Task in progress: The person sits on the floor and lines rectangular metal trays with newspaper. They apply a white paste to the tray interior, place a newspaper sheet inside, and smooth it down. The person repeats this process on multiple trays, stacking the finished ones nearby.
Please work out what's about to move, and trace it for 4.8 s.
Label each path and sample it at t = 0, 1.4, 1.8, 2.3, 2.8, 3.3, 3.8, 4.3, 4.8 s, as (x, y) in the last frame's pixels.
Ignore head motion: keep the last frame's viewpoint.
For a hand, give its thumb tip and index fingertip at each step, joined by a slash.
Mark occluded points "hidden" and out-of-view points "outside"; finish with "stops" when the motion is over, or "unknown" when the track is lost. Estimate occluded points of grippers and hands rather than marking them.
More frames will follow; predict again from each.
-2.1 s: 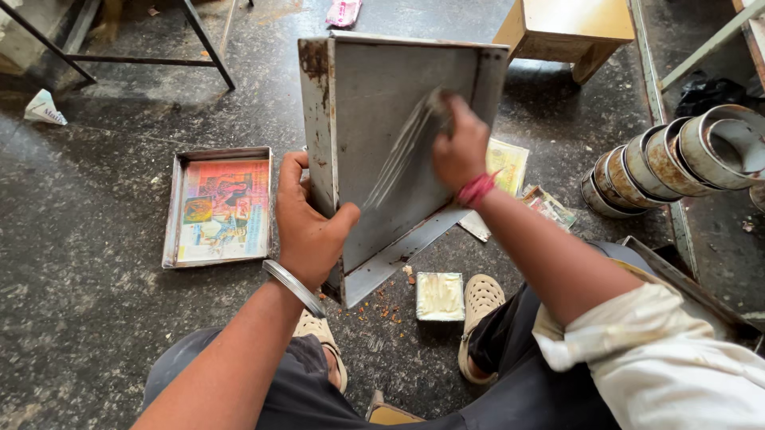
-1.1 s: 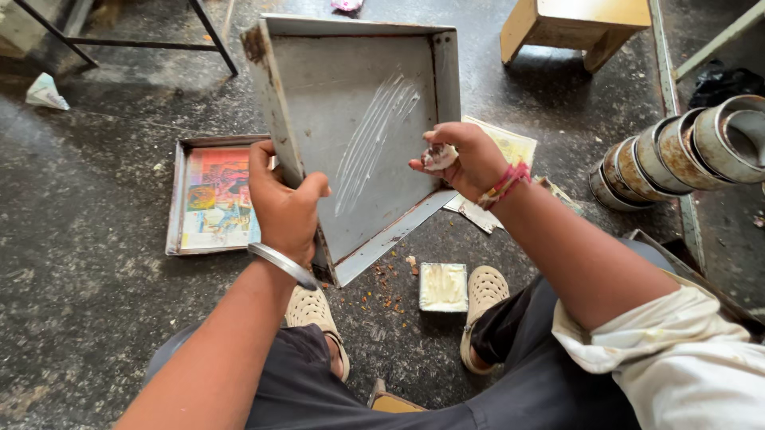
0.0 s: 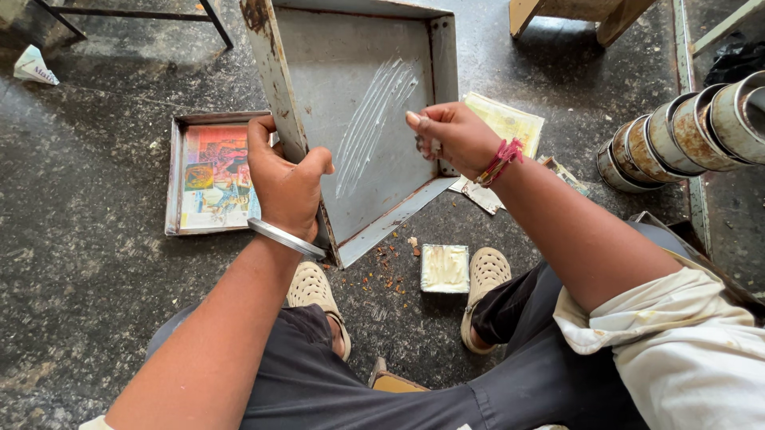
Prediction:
gray metal tray: (356, 113) (345, 90) (355, 97) (352, 99) (374, 114) (353, 121) (372, 125) (361, 128) (268, 3)
left hand: (323, 154)/(292, 123) (306, 125)/(266, 94) (299, 126)/(266, 95) (298, 126)/(260, 91) (296, 126)/(263, 89) (254, 154)/(213, 106) (277, 149)/(246, 110) (268, 138)/(232, 92) (354, 117)/(243, 43)
right hand: (412, 123)/(423, 141) (387, 171)/(365, 168) (391, 163)/(398, 158) (389, 138)/(406, 154) (362, 260)/(326, 246) (389, 228)/(384, 197) (351, 293)/(350, 267) (402, 234)/(367, 219) (368, 144)/(341, 114)

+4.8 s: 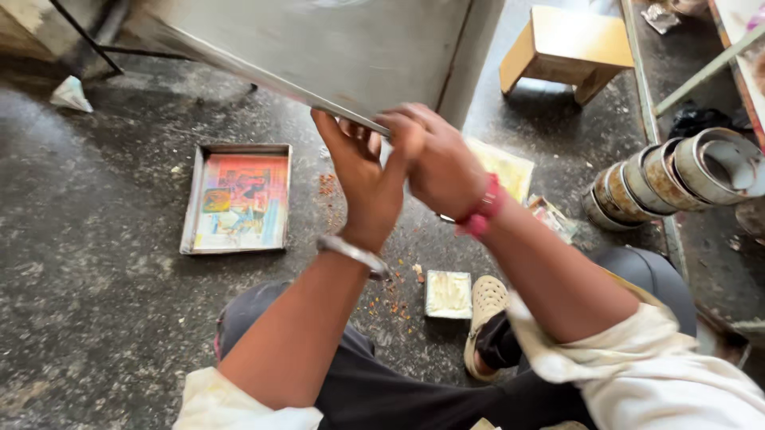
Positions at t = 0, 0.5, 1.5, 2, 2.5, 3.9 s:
gray metal tray: (347, 48) (284, 83) (394, 127) (343, 35) (345, 72) (232, 21)
left hand: (408, 129)/(328, 73) (270, 119)/(265, 122) (319, 106)/(318, 104) (359, 138)/(317, 62) (317, 111)/(302, 106) (318, 102)/(243, 92)
right hand: (401, 160)/(384, 134) (368, 199)/(358, 193) (462, 229)/(423, 213) (424, 159)/(398, 132) (383, 199)/(371, 190) (366, 156)/(342, 126)

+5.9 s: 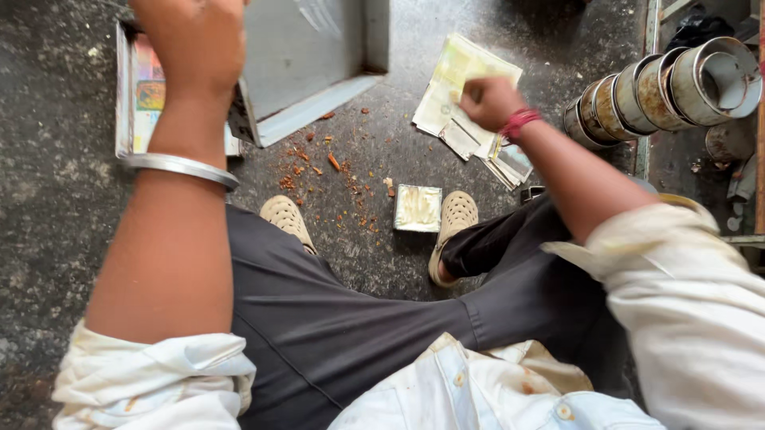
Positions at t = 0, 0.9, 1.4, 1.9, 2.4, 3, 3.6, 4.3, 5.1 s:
gray metal tray: hidden hidden (271, 49) (296, 47) (311, 28) (309, 14) (389, 96) (372, 51) (307, 23)
pale yellow-green newspaper sheet: (464, 84) (464, 84) (464, 84) (475, 65) (484, 59) (487, 25) (426, 17) outside outside
right hand: (462, 115)/(478, 118) (427, 201)/(414, 185) (432, 144)/(431, 129) (431, 121)/(437, 94) (453, 95)/(476, 99) (489, 29)/(500, 32) (399, 136)/(369, 95) (371, 150)/(345, 101) (416, 108)/(357, 70)

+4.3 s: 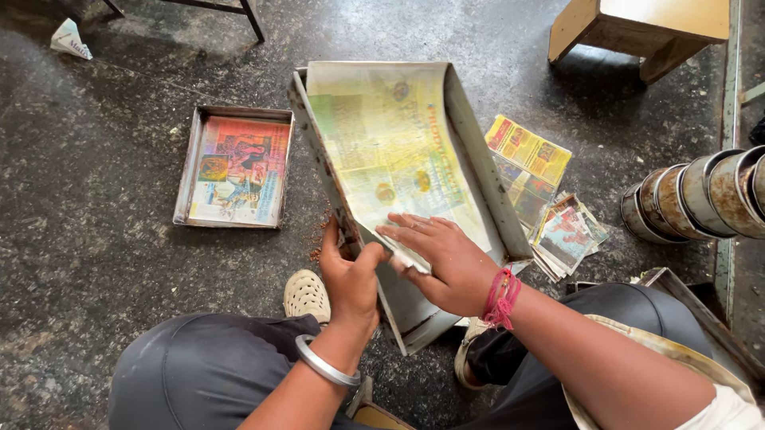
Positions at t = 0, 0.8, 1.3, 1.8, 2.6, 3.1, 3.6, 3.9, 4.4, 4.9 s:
gray metal tray: (406, 197) (361, 169) (354, 165) (354, 160) (404, 164) (294, 129) (240, 138) stops
pale yellow-green newspaper sheet: (392, 155) (331, 144) (350, 161) (340, 152) (403, 170) (295, 133) (241, 140) stops
left hand: (377, 245)/(358, 207) (325, 224)/(305, 185) (326, 223)/(302, 184) (322, 221)/(297, 181) (343, 179)/(281, 120) (357, 241)/(352, 163) (338, 238)/(349, 168) (373, 245)/(390, 184) (377, 244)/(404, 201) (372, 238)/(393, 181)
right hand: (399, 272)/(379, 225) (445, 236)/(393, 202) (434, 253)/(393, 214) (403, 281)/(381, 232) (468, 185)/(478, 199) (338, 154)/(346, 173) (276, 201)/(291, 192) (387, 215)/(387, 200) (465, 205)/(462, 179) (563, 168)/(565, 140)

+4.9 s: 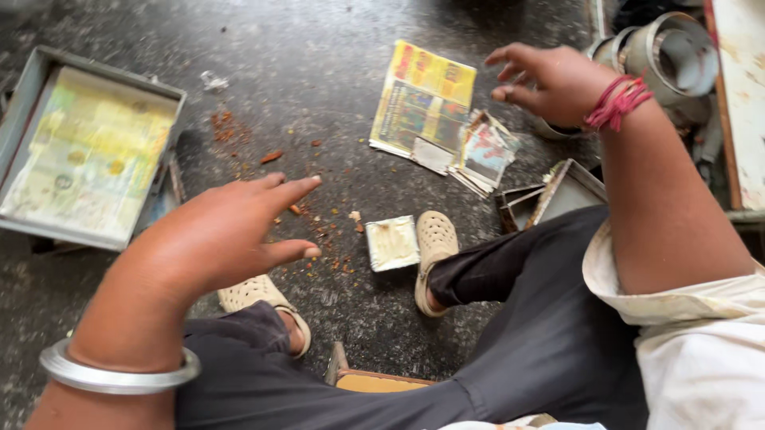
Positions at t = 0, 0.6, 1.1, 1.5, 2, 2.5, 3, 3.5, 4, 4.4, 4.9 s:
rusty dark metal tray: (568, 193) (568, 193) (599, 220) (568, 191) (438, 64) (303, 144) (266, 166) (256, 161) (247, 151) stops
flat metal scraper: (432, 155) (432, 155) (432, 155) (432, 155) (432, 155) (432, 155) (432, 155) (432, 155) (432, 155) (399, 154) (375, 152)
left hand: (313, 253)/(315, 171) (368, 230)/(370, 170) (371, 197)/(373, 143) (392, 178)/(392, 125) (276, 168)/(261, 120) (218, 225)/(191, 179) (246, 195)/(192, 159) (238, 194)/(175, 147) (225, 196)/(182, 152) (222, 195)/(178, 152) (212, 157)/(178, 135)
right hand: (500, 99)/(493, 65) (615, 126)/(607, 122) (512, 205)/(532, 202) (515, 189)/(542, 183) (411, 91)/(439, 65) (313, 170)/(334, 145) (305, 260)/(307, 247) (397, 194)/(400, 190) (419, 170)/(422, 135) (417, 171)/(422, 137) (387, 155)/(394, 146)

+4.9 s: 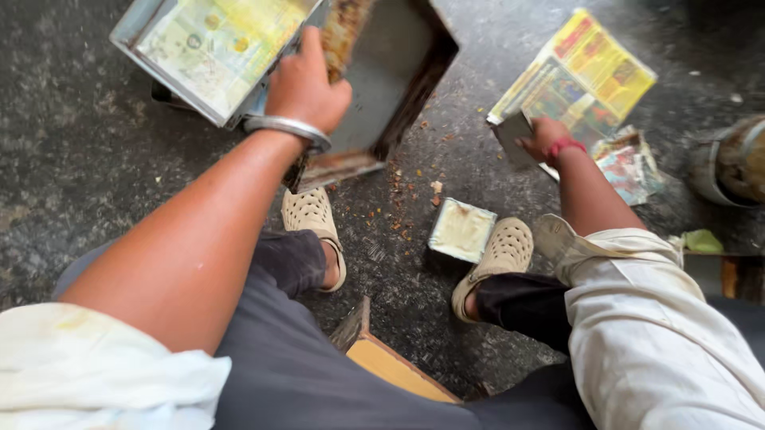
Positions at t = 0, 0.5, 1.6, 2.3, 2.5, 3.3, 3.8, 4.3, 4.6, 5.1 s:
rusty dark metal tray: (377, 84) (450, 203) (513, 286) (562, 315) (580, 319) (643, 380) (677, 358) (632, 268) (649, 270) (625, 273)
flat metal scraper: (516, 139) (632, 122) (607, 95) (683, 104) (743, 80) outside outside outside outside outside
left hand: (343, 78)/(319, 38) (352, 198)/(320, 137) (384, 329)/(295, 138) (457, 397)/(355, 202) (472, 402)/(356, 220) (440, 392)/(394, 103) (446, 318)/(491, 9) (400, 188)/outside (396, 206)/(408, 43) (414, 180)/outside
right hand: (520, 143)/(532, 135) (614, 111)/(653, 69) (631, 58)/(676, 31) (748, 57)/outside (762, 31)/outside outside outside outside outside outside

